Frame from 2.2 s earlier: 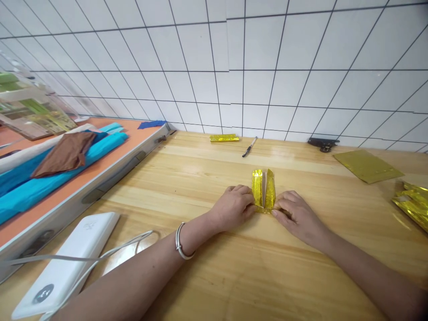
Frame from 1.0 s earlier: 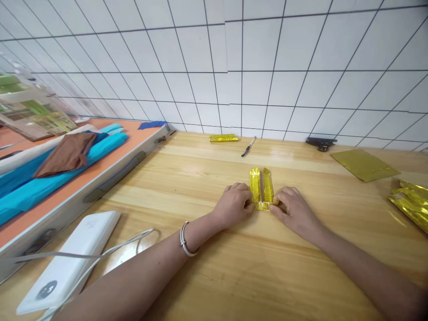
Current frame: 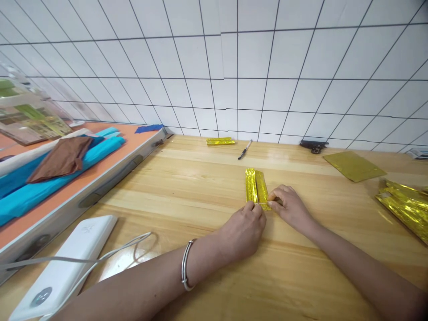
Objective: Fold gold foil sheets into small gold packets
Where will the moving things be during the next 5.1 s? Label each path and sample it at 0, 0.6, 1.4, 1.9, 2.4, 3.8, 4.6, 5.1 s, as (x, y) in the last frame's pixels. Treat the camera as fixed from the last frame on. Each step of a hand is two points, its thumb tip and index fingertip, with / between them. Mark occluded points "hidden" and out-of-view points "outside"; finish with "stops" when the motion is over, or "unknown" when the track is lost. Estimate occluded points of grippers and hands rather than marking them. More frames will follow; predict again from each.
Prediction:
partly folded gold foil sheet: (257, 189) (258, 189) (276, 221) (272, 225) (270, 224) (262, 208) stops
left hand: (256, 230)/(259, 225) (263, 224)/(258, 223) (257, 211)/(258, 207) (250, 212)/(257, 211) (260, 251)/(261, 218) (251, 221)/(259, 204) (258, 231)/(258, 227) (253, 228)/(257, 229)
right hand: (271, 202)/(271, 203) (278, 202)/(267, 198) (280, 204)/(266, 195) (281, 212)/(264, 203) (293, 239)/(269, 205) (278, 215)/(269, 213) (279, 225)/(272, 225) (281, 228)/(274, 227)

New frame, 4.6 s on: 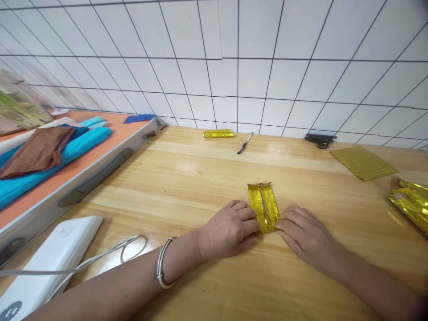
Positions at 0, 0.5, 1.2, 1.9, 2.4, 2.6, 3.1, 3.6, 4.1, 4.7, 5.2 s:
left hand: (259, 237)/(260, 232) (254, 234)/(259, 234) (256, 236)/(256, 236) (255, 228)/(252, 232) (255, 228)/(251, 232) (256, 229)/(250, 230) (255, 232)/(265, 233) (267, 245)/(268, 241) (263, 249)/(267, 243) (262, 251)/(263, 249) (263, 249)/(265, 247)
right hand: (283, 231)/(276, 230) (285, 234)/(277, 232) (284, 236)/(276, 234) (280, 229)/(282, 232) (280, 227)/(283, 230) (280, 227)/(283, 230) (279, 227)/(284, 231) (279, 226)/(283, 230) (286, 222)/(292, 232) (286, 228)/(286, 233) (288, 229)/(288, 233)

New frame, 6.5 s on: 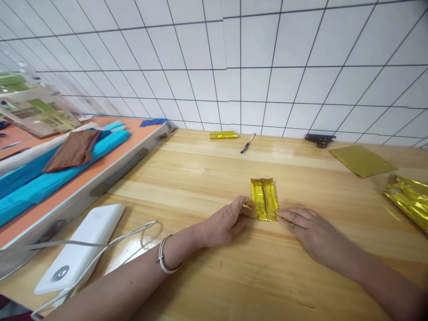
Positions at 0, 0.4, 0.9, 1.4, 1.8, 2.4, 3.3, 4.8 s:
left hand: (243, 226)/(255, 209) (259, 252)/(269, 232) (260, 263)/(268, 233) (252, 217)/(255, 215) (254, 215)/(254, 215) (253, 216)/(252, 219) (256, 227)/(261, 227) (256, 245)/(265, 224)
right hand: (300, 230)/(276, 218) (295, 228)/(276, 218) (280, 236)/(267, 218) stops

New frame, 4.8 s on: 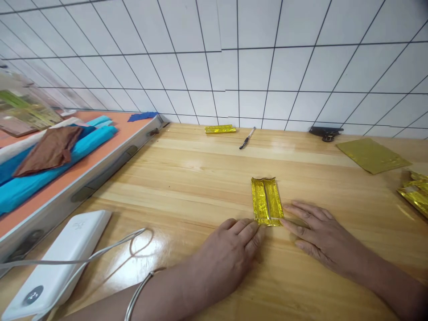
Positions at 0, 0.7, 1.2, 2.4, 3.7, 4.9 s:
partly folded gold foil sheet: (267, 202) (267, 202) (265, 203) (260, 218) (259, 209) (260, 214)
left hand: (260, 258)/(269, 231) (263, 259)/(270, 236) (261, 259)/(274, 239) (239, 227)/(245, 223) (241, 230)/(246, 221) (249, 213)/(262, 205)

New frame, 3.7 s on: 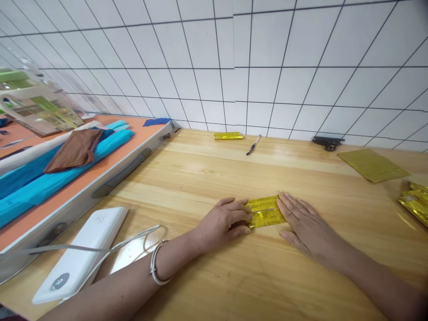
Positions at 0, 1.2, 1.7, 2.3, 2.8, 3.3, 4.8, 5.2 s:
partly folded gold foil sheet: (266, 211) (267, 216) (264, 218) (262, 214) (261, 215) (270, 206) (262, 204) (262, 203)
left hand: (250, 230)/(254, 222) (258, 214)/(270, 207) (270, 209)/(281, 205) (263, 197)/(273, 193) (240, 223)/(250, 209) (250, 220)/(254, 222) (253, 230)/(256, 228) (252, 225)/(257, 225)
right hand: (283, 231)/(278, 202) (294, 224)/(285, 218) (294, 230)/(283, 220) (295, 234)/(283, 217) (294, 232)/(282, 215) (273, 238)/(270, 224) (279, 231)/(270, 229) (273, 227)/(268, 228)

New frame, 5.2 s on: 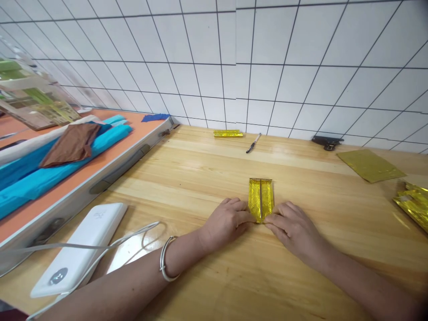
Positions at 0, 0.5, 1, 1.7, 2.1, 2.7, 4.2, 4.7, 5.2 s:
left hand: (251, 222)/(256, 222) (256, 220)/(255, 220) (255, 219)/(254, 219) (256, 217)/(253, 221) (254, 218)/(253, 219) (262, 229)/(262, 227) (258, 241)/(263, 234) (249, 253)/(265, 234) (256, 256)/(263, 233)
right hand: (272, 224)/(267, 225) (269, 220)/(268, 225) (269, 220)/(268, 221) (268, 219)/(269, 223) (268, 220)/(269, 222) (267, 220)/(268, 220) (286, 228)/(276, 226) (279, 249)/(270, 226) (277, 245)/(269, 224)

